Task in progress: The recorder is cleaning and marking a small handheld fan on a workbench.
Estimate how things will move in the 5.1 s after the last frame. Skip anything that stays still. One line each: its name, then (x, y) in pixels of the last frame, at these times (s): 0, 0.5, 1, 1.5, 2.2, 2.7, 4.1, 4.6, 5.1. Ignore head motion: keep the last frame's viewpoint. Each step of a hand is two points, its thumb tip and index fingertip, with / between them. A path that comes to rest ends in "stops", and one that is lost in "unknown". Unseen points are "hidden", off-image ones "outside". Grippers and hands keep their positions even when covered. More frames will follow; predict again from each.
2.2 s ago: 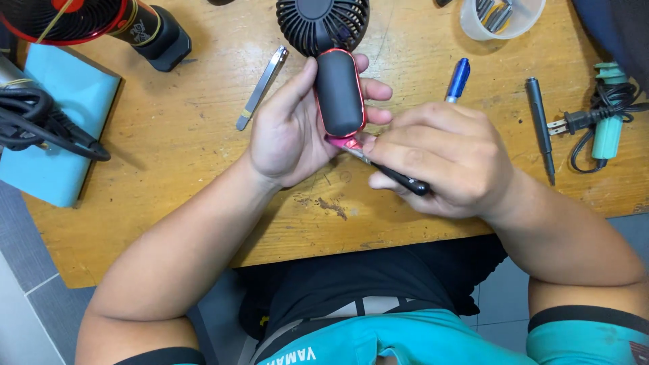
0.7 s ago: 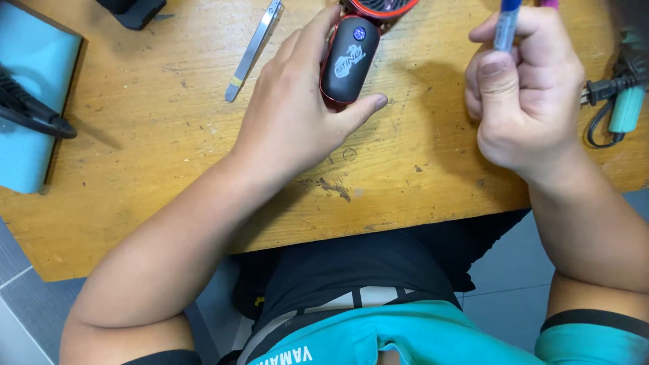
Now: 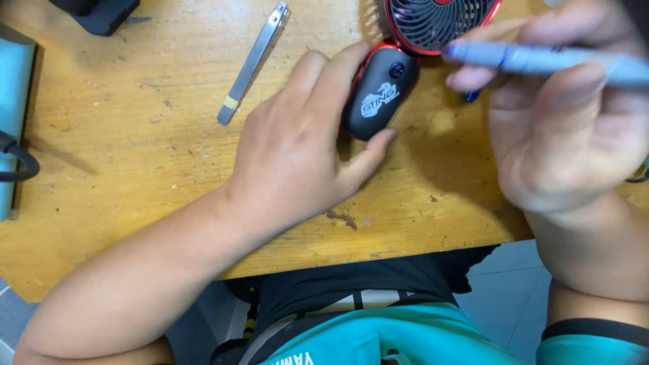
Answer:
black and red handheld fan: (398, 49) (393, 50) (399, 47) (393, 26) (393, 26) (393, 26) (396, 31) (407, 30) (401, 24)
blue and silver marker pen: (573, 63) (529, 138) (557, 142) (498, 89) (477, 192) (560, 170) hidden hidden (472, 115)
blue marker cap: (473, 95) (470, 85) (467, 77) (465, 70) (406, 162) (401, 151) (405, 137) (419, 125) (420, 87)
left hand: (377, 126)/(360, 37) (378, 137)/(353, 38) (360, 126)/(350, 43) (371, 105)/(327, 25) (394, 176)/(400, 136) (379, 159)/(394, 131) (373, 109)/(334, 31) (351, 94)/(332, 29) (349, 91)/(331, 33)
right hand: (533, 113)/(540, 74) (435, 136)/(471, 99) (472, 135)/(498, 111) (453, 86)/(490, 46) (417, 178)/(459, 174) (487, 189)/(475, 140) (424, 139)/(421, 121) (442, 129)/(427, 114) (407, 158)/(463, 67)

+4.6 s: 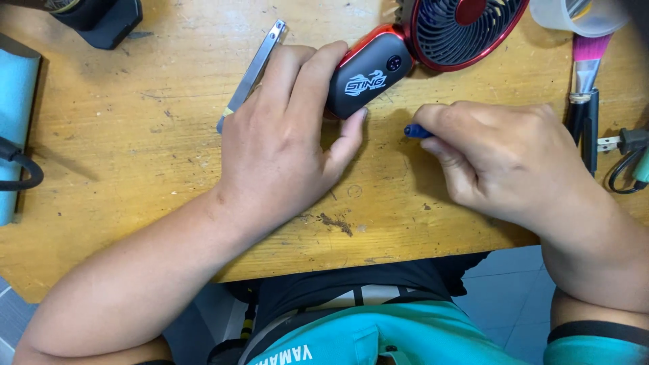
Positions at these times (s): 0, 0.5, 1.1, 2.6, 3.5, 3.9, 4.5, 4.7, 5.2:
blue and silver marker pen: hidden (471, 122) (587, 130) (491, 163) (486, 161) (496, 155) (484, 159) (482, 157) (479, 158)
blue marker cap: (418, 131) (418, 88) stops
left hand: (349, 101)/(331, 38) (347, 98)/(330, 42) (368, 113)/(346, 65) (382, 116)/(353, 28) stops
right hand: (440, 136)/(425, 121) (405, 163)/(463, 74) (555, 148)/(545, 80) (415, 142)/(432, 115) (414, 137)/(431, 118) (418, 133)/(438, 110) (410, 137)/(424, 117) stops

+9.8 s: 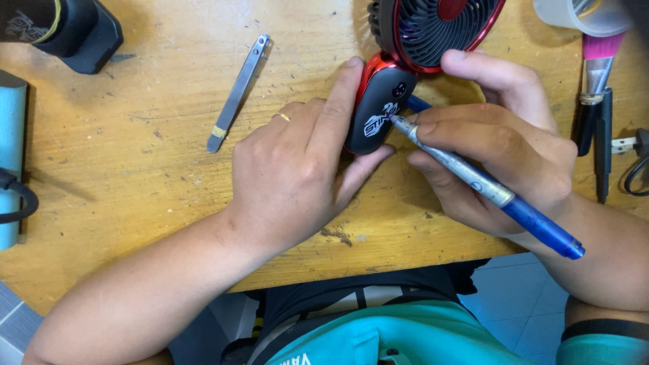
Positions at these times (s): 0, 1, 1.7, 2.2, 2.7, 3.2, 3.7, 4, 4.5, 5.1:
black and red handheld fan: (394, 65) (396, 64) (395, 63) (396, 64) (395, 63) (396, 63) (396, 63) (404, 66) (418, 83) (426, 86)
blue and silver marker pen: (484, 184) (486, 183) (487, 183) (487, 182) (488, 182) (488, 183) (490, 184) (519, 185) (531, 200) (527, 185)
left hand: (384, 135)/(343, 55) (384, 134)/(344, 55) (384, 135)/(344, 55) (383, 135)/(343, 55) (383, 134)/(343, 55) (383, 134)/(344, 54) (384, 133)/(344, 54) (375, 131)/(351, 55) (363, 137)/(357, 67) (362, 142)/(363, 69)
right hand: (406, 154)/(418, 137) (407, 151)/(422, 134) (408, 151)/(420, 133) (408, 152)/(420, 135) (409, 150)/(421, 133) (409, 152)/(421, 135) (410, 149)/(423, 132) (433, 147)/(463, 128) (434, 162)/(459, 144) (422, 153)/(444, 134)

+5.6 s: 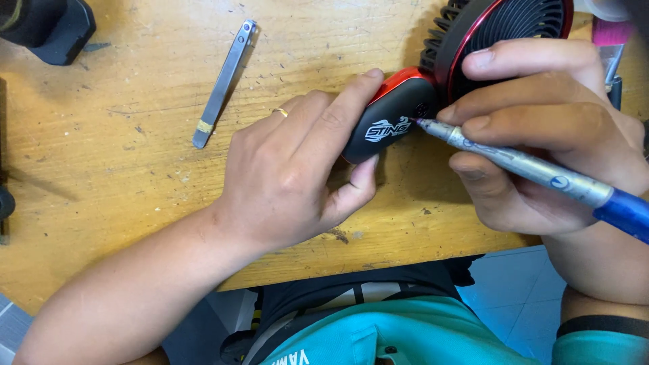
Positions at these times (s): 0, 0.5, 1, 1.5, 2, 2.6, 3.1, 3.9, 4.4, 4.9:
black and red handheld fan: (431, 84) (427, 82) (431, 80) (429, 80) (430, 80) (430, 78) (422, 67) stops
blue and silver marker pen: (553, 179) (542, 171) (543, 170) (541, 170) stops
right hand: (436, 151)/(476, 132) (430, 149)/(459, 129) (429, 146)/(462, 129) (426, 145)/(462, 130) (426, 144)/(459, 130) (432, 144)/(463, 128) (426, 149)/(464, 123) (423, 143)/(460, 122) stops

